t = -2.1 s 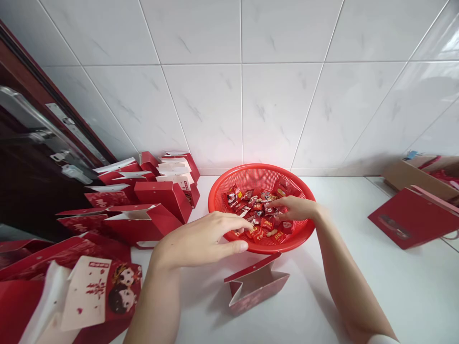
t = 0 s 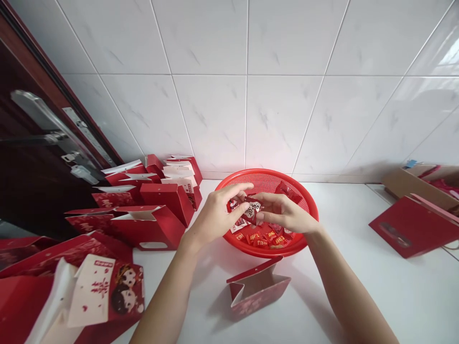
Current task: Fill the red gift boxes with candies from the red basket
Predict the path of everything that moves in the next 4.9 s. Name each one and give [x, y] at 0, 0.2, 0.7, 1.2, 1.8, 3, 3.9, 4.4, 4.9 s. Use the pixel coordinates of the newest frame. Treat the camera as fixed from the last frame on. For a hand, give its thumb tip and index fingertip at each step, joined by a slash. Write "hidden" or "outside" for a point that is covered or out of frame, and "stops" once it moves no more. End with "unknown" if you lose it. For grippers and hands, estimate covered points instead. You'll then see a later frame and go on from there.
handful of red wrapped candies: [252, 207] [255, 197] [256, 197] [245, 187] [250, 201] [249, 195] [254, 199] [245, 190] [245, 189]
left hand: [247, 202]/[253, 187] [255, 199]/[254, 186] [256, 199]/[256, 201] [244, 184]/[238, 193] [256, 197]/[247, 202] [251, 191]/[248, 195] [256, 205]/[251, 194] [248, 195]/[243, 188] [247, 194]/[241, 188]
right hand: [255, 215]/[246, 209] [258, 200]/[253, 200] [260, 197]/[263, 201] [272, 197]/[267, 194] [290, 231]/[282, 225] [271, 194]/[271, 191] [264, 196]/[262, 195] [275, 222]/[268, 227] [274, 235]/[272, 234]

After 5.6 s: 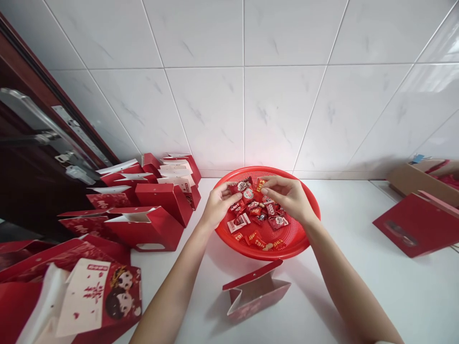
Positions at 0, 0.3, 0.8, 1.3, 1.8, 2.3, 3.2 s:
handful of red wrapped candies: [245, 189] [248, 189] [252, 191] [257, 195] [243, 190] [236, 186] [236, 187]
left hand: [247, 194]/[241, 186] [249, 194]/[244, 185] [253, 195]/[250, 187] [261, 196]/[257, 190] [247, 190]/[243, 189] [239, 186]/[234, 185] [240, 187]/[235, 186]
right hand: [260, 190]/[263, 192] [260, 191]/[262, 182] [261, 187]/[267, 186] [261, 188]/[269, 186] [271, 181]/[272, 182] [252, 194]/[243, 185] [261, 202]/[255, 203]

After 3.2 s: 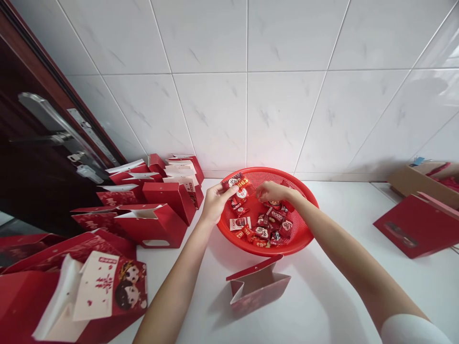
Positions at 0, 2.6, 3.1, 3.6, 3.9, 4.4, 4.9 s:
handful of red wrapped candies: [238, 186] [239, 186] [238, 186] [239, 186] [238, 187] [244, 193] [249, 192]
left hand: [242, 185]/[237, 185] [242, 187]/[238, 185] [242, 186]/[238, 185] [242, 186]/[238, 186] [243, 187]/[238, 188] [247, 192]/[241, 195] [254, 192]/[248, 197]
right hand: [262, 201]/[256, 202] [279, 205]/[265, 211] [270, 221]/[263, 213] [264, 191]/[256, 191] [271, 179]/[269, 178] [268, 192]/[266, 188] [263, 195]/[262, 190]

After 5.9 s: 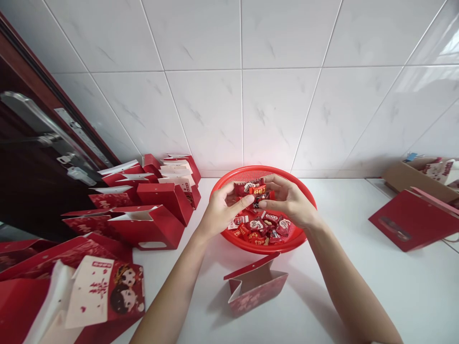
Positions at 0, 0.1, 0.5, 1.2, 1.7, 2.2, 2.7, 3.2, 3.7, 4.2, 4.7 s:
handful of red wrapped candies: [255, 193] [255, 193] [254, 193] [254, 192] [255, 187] [257, 188] [260, 184] [263, 182] [255, 186] [251, 192] [251, 191]
left hand: [257, 196]/[252, 192] [257, 197]/[251, 193] [256, 197]/[253, 190] [253, 195]/[251, 182] [260, 196]/[254, 181] [258, 194]/[246, 177] [255, 192]/[236, 181] [248, 187]/[238, 183] [242, 183]/[238, 186] stops
right hand: [258, 206]/[259, 187] [257, 206]/[258, 187] [258, 192]/[258, 188] [254, 189]/[259, 187] [258, 186]/[265, 185] [258, 189]/[266, 184] [261, 183]/[269, 182] [264, 182]/[271, 181] [261, 185]/[266, 185] [256, 188]/[259, 190] [250, 193]/[253, 189]

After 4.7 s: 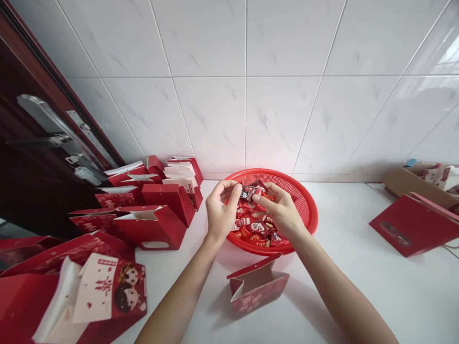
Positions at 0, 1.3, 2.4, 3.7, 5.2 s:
handful of red wrapped candies: [253, 193] [290, 239] [270, 286] [252, 295] hidden
left hand: [242, 184]/[239, 188] [257, 268]/[255, 283] [251, 306]/[262, 273] [248, 304]/[264, 278] unknown
right hand: [253, 194]/[255, 191] [286, 242]/[279, 234] [268, 272]/[259, 291] [269, 283]/[270, 308] outside/[263, 261]

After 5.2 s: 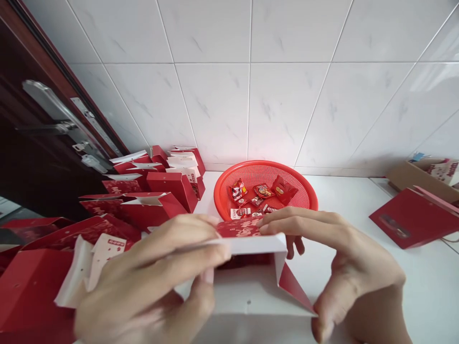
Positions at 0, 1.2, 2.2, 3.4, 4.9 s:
red floral gift box with Chinese characters: [251, 263] [245, 224] [246, 233] [253, 236] [375, 192]
right hand: outside/[262, 241] [259, 193]/[261, 196] [260, 189]/[254, 192] [265, 198]/[272, 210] [392, 177]/[399, 179]

